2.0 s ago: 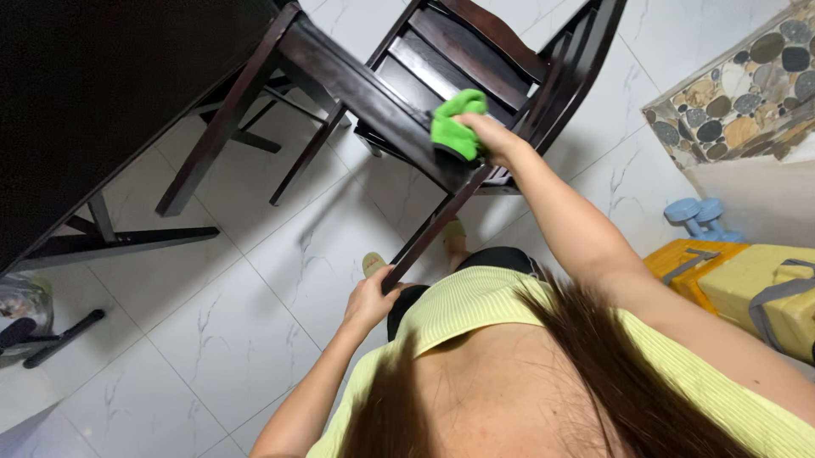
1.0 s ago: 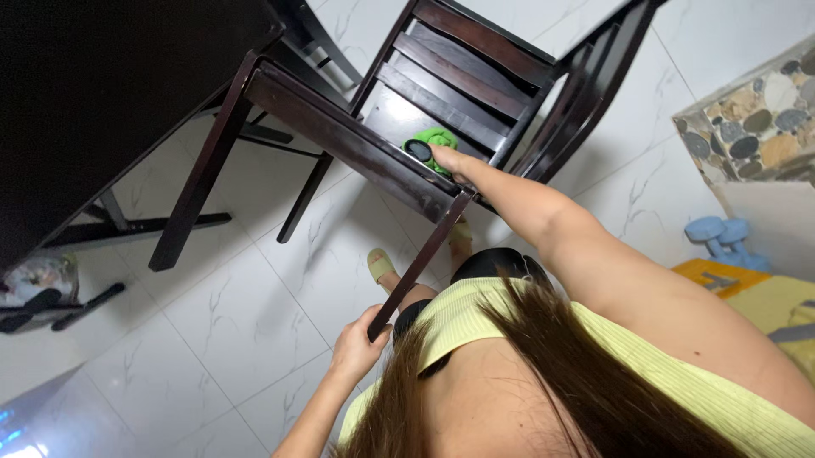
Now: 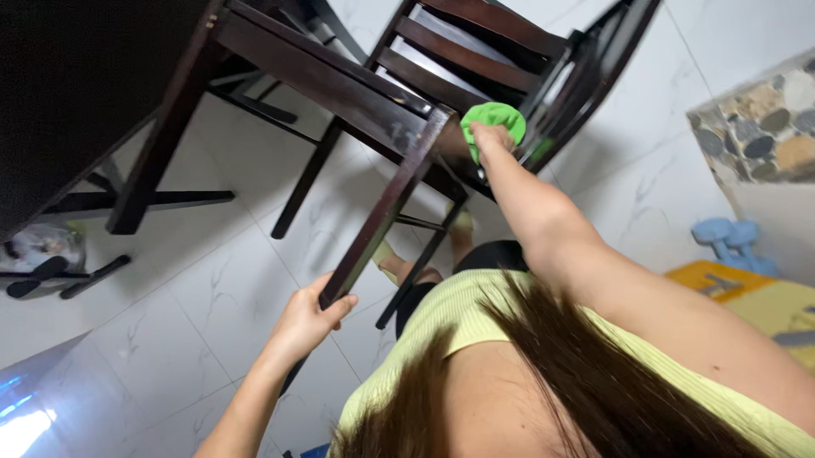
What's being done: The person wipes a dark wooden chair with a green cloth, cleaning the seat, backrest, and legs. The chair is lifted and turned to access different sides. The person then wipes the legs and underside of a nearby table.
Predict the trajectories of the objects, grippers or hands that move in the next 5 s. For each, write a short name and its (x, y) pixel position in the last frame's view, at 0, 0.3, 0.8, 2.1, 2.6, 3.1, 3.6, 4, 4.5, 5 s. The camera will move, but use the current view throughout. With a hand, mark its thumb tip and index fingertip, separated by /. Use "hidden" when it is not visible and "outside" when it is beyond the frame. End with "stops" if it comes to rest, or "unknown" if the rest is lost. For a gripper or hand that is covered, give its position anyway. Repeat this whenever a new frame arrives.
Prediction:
green cloth: (493, 125) (464, 119) (462, 136) (442, 97) (413, 74) (413, 66) (413, 66) (417, 60) (467, 32) outside
dark wooden chair: (427, 137) (417, 133) (399, 140) (373, 136) (352, 116) (362, 121) (353, 99) (361, 90) (415, 77) (471, 17)
left hand: (356, 300)/(351, 282) (342, 298)/(340, 286) (296, 301)/(289, 305) (182, 215)/(151, 201) (171, 167)/(133, 153) (190, 133)/(161, 120) (320, 128)/(330, 129) (337, 139)/(331, 138) (378, 129)/(371, 127) (410, 49)/(404, 49)
right hand: (474, 124)/(484, 127) (439, 136)/(441, 148) (451, 150)/(468, 157) (439, 126)/(452, 128) (407, 106)/(422, 104) (402, 109)/(429, 98) (400, 108)/(428, 102) (402, 108)/(430, 102) (462, 82)/(487, 68) (508, 6)/outside

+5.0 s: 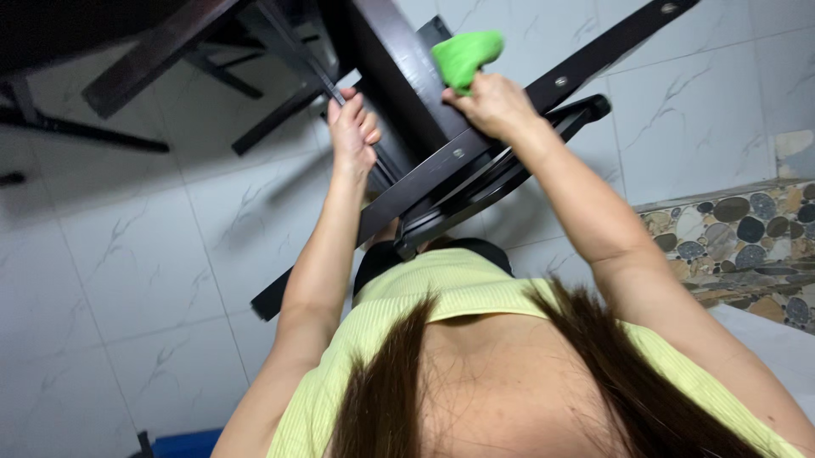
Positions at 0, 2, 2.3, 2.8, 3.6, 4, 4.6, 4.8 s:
green cloth: (466, 57) hidden outside (519, 92) (438, 120) outside outside (239, 7)
dark wooden chair: (414, 89) (427, 85) (428, 89) (425, 90) (391, 100) (389, 99) (375, 90) (373, 64)
left hand: (355, 94)/(350, 92) (419, 184)/(379, 155) (418, 182)/(378, 155) (419, 183)/(376, 156) (409, 183)/(374, 157) stops

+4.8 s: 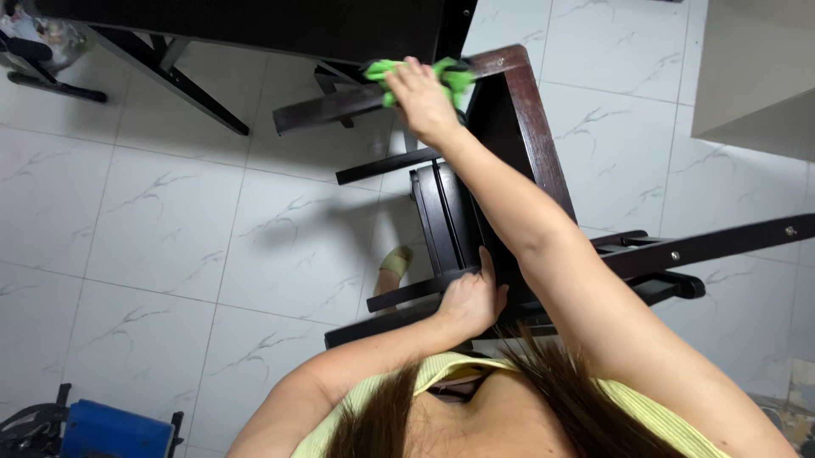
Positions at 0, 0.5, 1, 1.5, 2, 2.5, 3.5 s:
green cloth: (420, 80) (473, 146) (446, 120) (450, 91) (483, 204) (486, 223) (465, 288)
dark wooden chair: (522, 178) (524, 195) (529, 184) (526, 186) (527, 199) (539, 222) (521, 237)
left hand: (503, 293)/(478, 248) (502, 289)/(477, 248) (502, 294)/(476, 250) (502, 293)/(477, 252) (498, 291)/(480, 257) (356, 304)/(330, 282) (331, 301)/(349, 289)
right hand: (411, 106)/(398, 72) (465, 190)/(476, 151) (446, 93)/(435, 99) (435, 106)/(452, 98) (462, 226)/(483, 210) (491, 275)/(481, 242) (462, 325)/(463, 295)

